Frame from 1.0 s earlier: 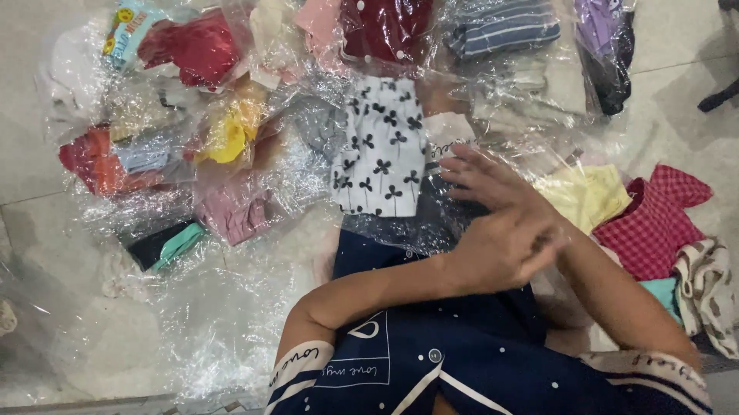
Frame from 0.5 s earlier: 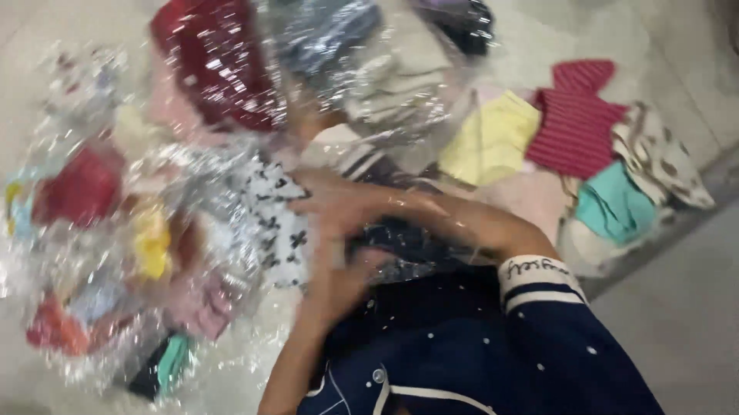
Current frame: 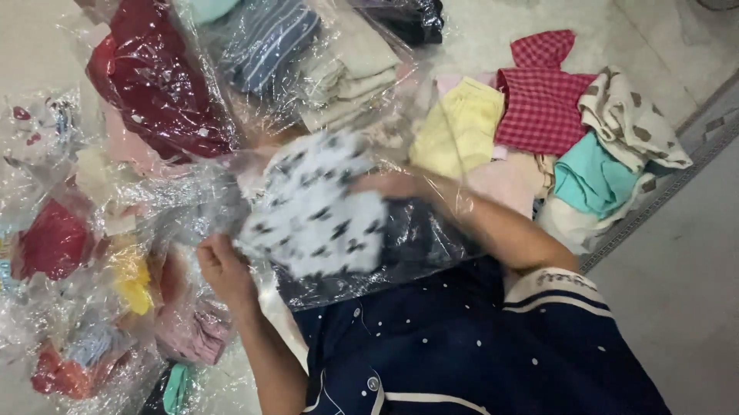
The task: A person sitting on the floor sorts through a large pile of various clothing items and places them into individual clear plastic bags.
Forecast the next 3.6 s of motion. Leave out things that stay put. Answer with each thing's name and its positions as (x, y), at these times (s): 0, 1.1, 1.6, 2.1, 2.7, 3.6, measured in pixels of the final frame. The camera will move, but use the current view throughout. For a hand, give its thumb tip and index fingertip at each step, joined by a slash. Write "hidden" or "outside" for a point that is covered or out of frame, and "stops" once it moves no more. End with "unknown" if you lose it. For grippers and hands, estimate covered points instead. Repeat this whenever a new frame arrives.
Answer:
white garment with black clover print: (318, 207) (476, 80) (464, 96) stops
clear plastic bag: (352, 225) (277, 226) (115, 364) outside (226, 402) outside
left hand: (219, 233)/(230, 243) (167, 281)/(174, 280) (90, 393)/(94, 391) outside (253, 365)/(241, 392) (264, 249)/(259, 225)
right hand: (377, 194)/(352, 174) (447, 85)/(452, 57) (181, 209)/(156, 182) (224, 343)/(210, 355) (263, 320)/(263, 326) (204, 78)/(217, 70)

